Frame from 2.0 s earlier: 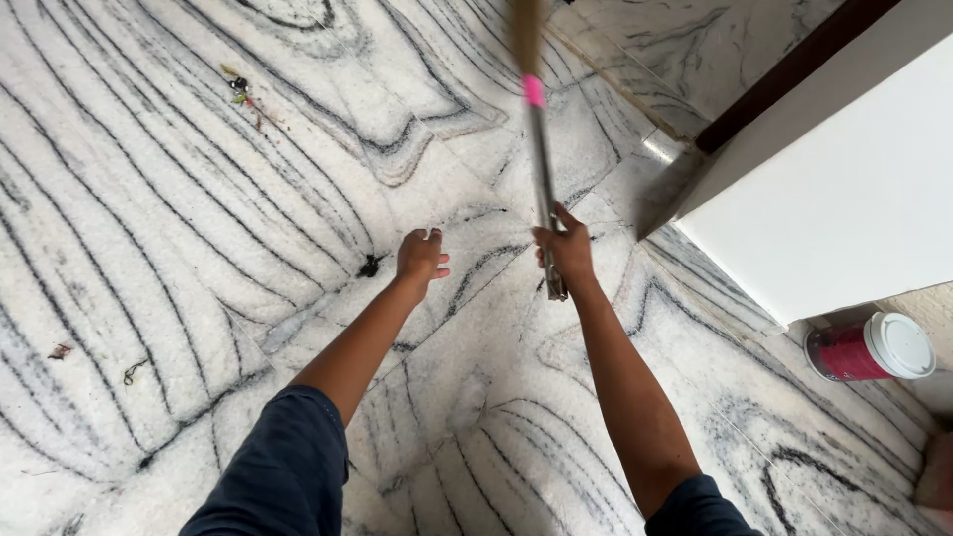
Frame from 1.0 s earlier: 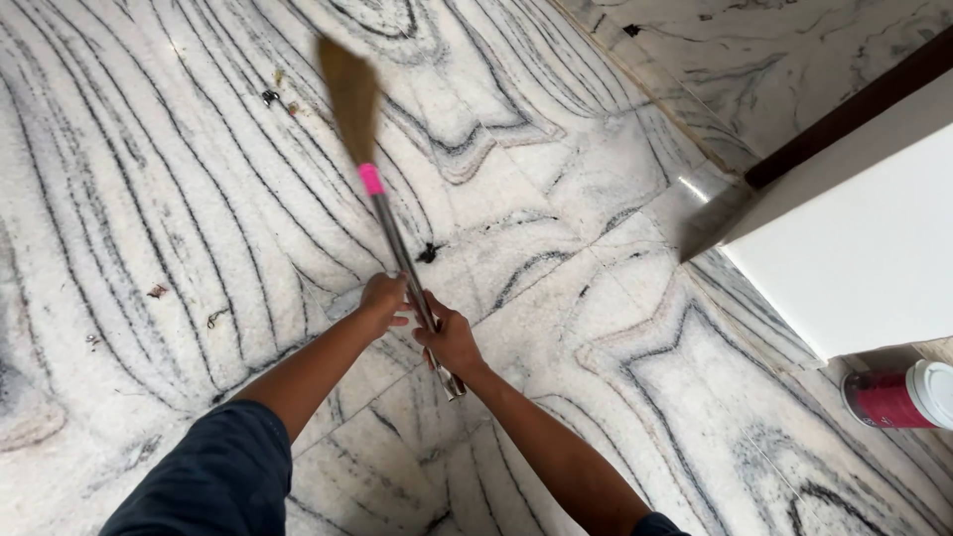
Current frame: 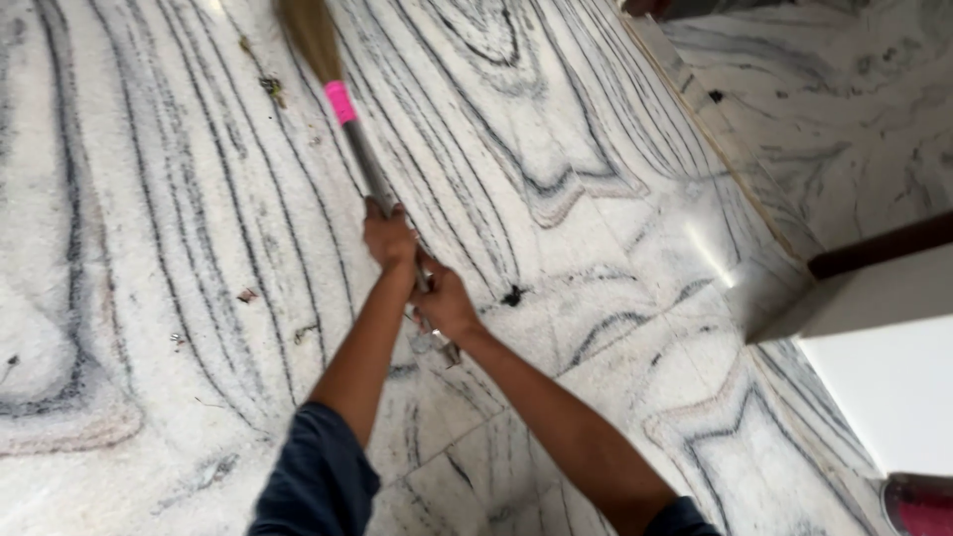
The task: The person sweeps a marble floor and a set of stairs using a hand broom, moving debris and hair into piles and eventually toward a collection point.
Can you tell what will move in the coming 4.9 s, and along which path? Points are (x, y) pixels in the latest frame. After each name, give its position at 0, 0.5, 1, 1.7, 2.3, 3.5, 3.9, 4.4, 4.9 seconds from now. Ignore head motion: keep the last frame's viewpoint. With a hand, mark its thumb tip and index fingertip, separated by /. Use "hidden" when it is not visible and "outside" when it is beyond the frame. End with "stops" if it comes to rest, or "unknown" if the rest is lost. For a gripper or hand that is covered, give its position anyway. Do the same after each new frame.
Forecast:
grass broom with pink collar and steel handle: (343, 110) (294, 42) (158, 49) outside outside (159, 447) (218, 327) (340, 278) (332, 295)
left hand: (399, 207)/(372, 197) (384, 159)/(353, 151) (314, 164)/(289, 157) (227, 329)/(176, 317) (264, 476)/(243, 507) (317, 395)/(292, 394) (334, 416)/(309, 415) (385, 348)/(362, 348) (392, 332)/(369, 331)
right hand: (410, 294)/(415, 251) (406, 248)/(410, 189) (365, 229)/(343, 169) (274, 357)/(223, 329) (344, 477)/(274, 478) (394, 354)/(350, 340) (433, 289)/(396, 269) (492, 230)/(465, 219) (484, 240)/(456, 230)

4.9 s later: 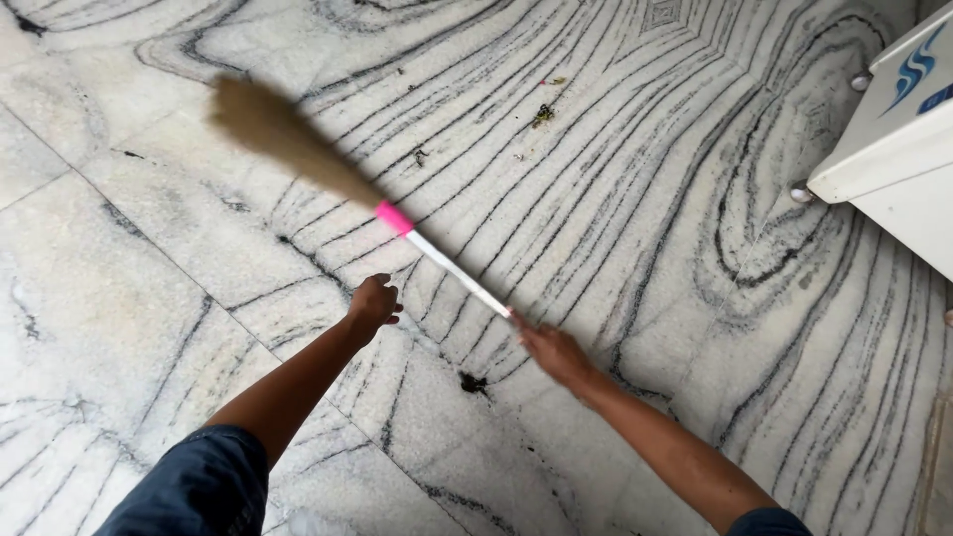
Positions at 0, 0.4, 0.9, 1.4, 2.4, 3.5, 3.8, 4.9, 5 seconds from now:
grass broom with pink collar and steel handle: (396, 222) (318, 167) (218, 189) (414, 126) (538, 237) (412, 170) (412, 220) (527, 351) (564, 306)
left hand: (393, 291)/(390, 277) (343, 279)/(343, 278) (342, 292)/(321, 277) (438, 285)/(432, 278) (499, 335)/(494, 321) (436, 304)/(432, 297) (437, 302)/(431, 294) (467, 325)/(451, 313) (480, 313)/(460, 300)
right hand: (522, 338)/(514, 304) (455, 323)/(446, 281) (369, 312)/(349, 286) (498, 298)/(504, 254) (655, 377)/(650, 345) (524, 324)/(521, 285) (547, 339)/(535, 308) (696, 442)/(676, 414) (712, 424)/(698, 391)

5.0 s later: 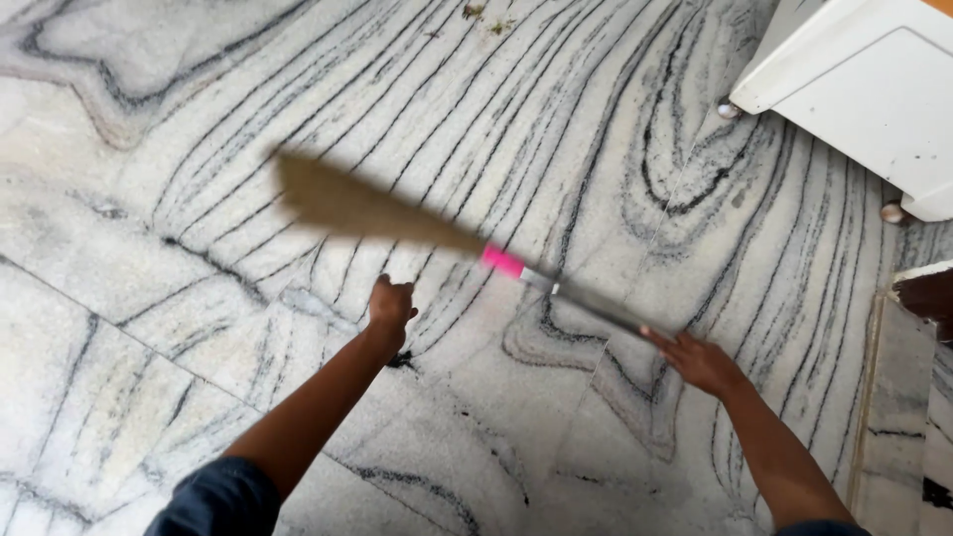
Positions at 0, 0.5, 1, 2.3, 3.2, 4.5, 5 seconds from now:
grass broom with pink collar and steel handle: (503, 264) (384, 66) outside outside outside outside outside
left hand: (411, 285)/(392, 276) (415, 169)/(411, 173) (388, 140)/(381, 160) (259, 118)/(275, 128) (282, 64)/(270, 64) (152, 47)/(121, 32) (133, 52)/(129, 51)
right hand: (660, 355)/(643, 325) (475, 236)/(472, 205) (431, 183)/(446, 138) (377, 76)/(377, 39) (265, 64)/(267, 39) (127, 77)/(126, 72) (77, 74)/(98, 47)

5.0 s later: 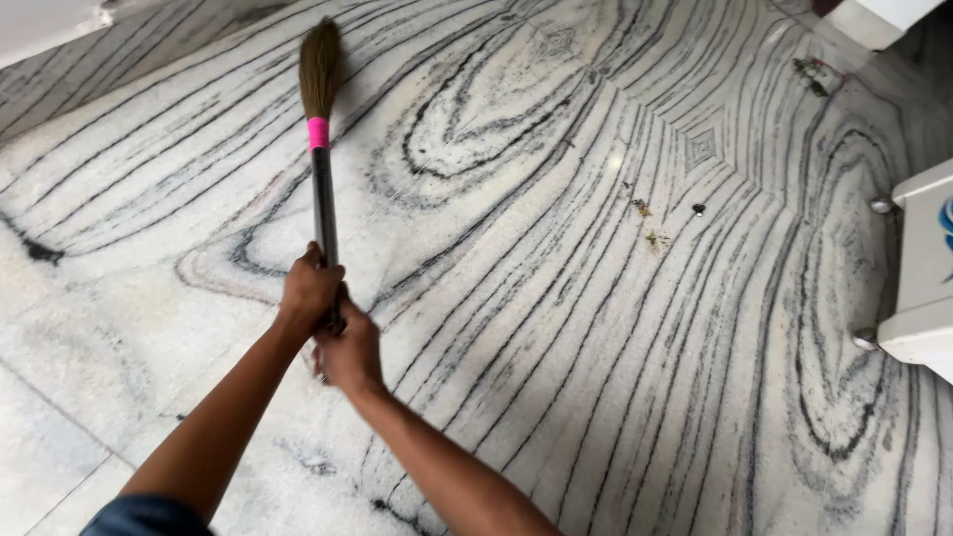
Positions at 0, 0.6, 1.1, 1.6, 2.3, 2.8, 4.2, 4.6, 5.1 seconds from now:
grass broom with pink collar and steel handle: (319, 140) (412, 138) (452, 132) (407, 108) (387, 33) (417, 28) (551, 156) (543, 142) (701, 144)
left hand: (336, 272)/(322, 260) (411, 276)/(387, 249) (430, 258)/(422, 238) (396, 248)/(388, 222) (390, 242)/(382, 219) (391, 240)/(384, 218) (508, 257)/(498, 249) (541, 291)/(530, 284) (646, 378)/(625, 361)
right hand: (313, 327)/(326, 288) (385, 325)/(411, 281) (409, 313)/(438, 268) (403, 276)/(424, 238) (391, 177)/(409, 152) (427, 155)/(442, 134) (547, 307)/(560, 289) (556, 316)/(567, 297) (732, 331)/(733, 308)

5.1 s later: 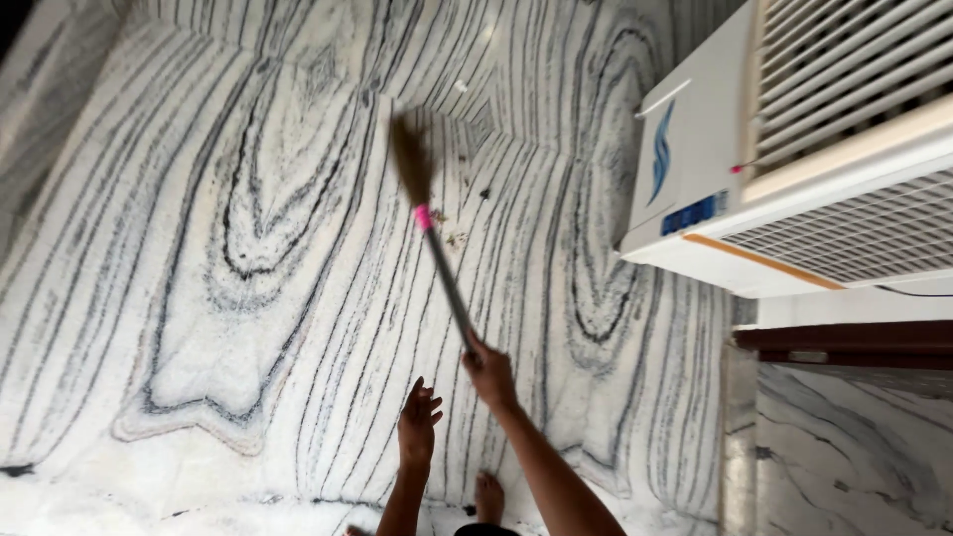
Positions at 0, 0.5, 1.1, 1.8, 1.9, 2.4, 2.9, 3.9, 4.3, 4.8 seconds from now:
grass broom with pink collar and steel handle: (424, 222) (498, 249) (547, 284) (488, 268) (498, 240) (398, 215) (339, 128) (395, 83) (320, 20) (285, 5)
small clump of leaf scraps and debris: (445, 226) (468, 216) (485, 198) (532, 165) stops
left hand: (426, 398)/(422, 381) (496, 410)/(488, 391) (528, 410)/(519, 393) (488, 371)/(483, 355) (469, 364)/(466, 353) (395, 297)/(397, 288) (388, 234)/(391, 230) (400, 171)/(404, 175) (296, 119)/(309, 123) (245, 120)/(252, 132)
right hand: (463, 357)/(471, 332) (525, 348)/(530, 326) (595, 375)/(593, 351) (534, 360)/(534, 340) (532, 334)/(536, 311) (441, 314)/(448, 296) (390, 248)/(391, 231) (422, 167)/(431, 160) (308, 147)/(330, 131) (283, 95)/(300, 89)

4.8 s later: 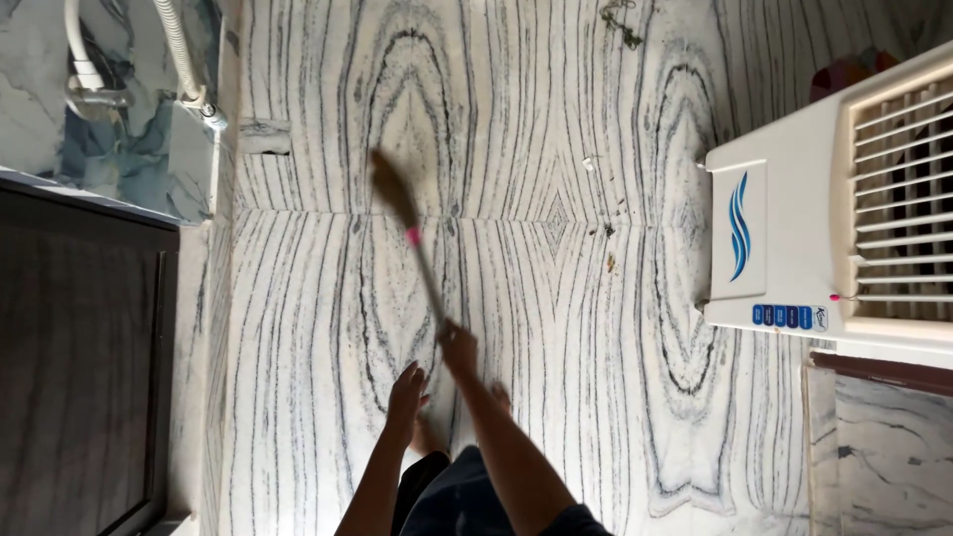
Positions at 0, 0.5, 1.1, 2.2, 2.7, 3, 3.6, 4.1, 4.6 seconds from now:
grass broom with pink collar and steel handle: (414, 238) (304, 195) (491, 117) (406, 96) (416, 27) (473, 14) outside outside outside
left hand: (423, 368)/(417, 358) (380, 283)/(384, 279) (448, 255)/(442, 253) (435, 178)/(437, 182) (429, 133)/(434, 141) (449, 103)/(446, 110) (436, 14)/(436, 28) outside outside
right hand: (438, 326)/(444, 309) (371, 271)/(369, 255) (475, 217)/(482, 206) (434, 179)/(435, 177) (434, 131)/(438, 121) (482, 99)/(487, 96) (440, 11)/(445, 9) outside outside

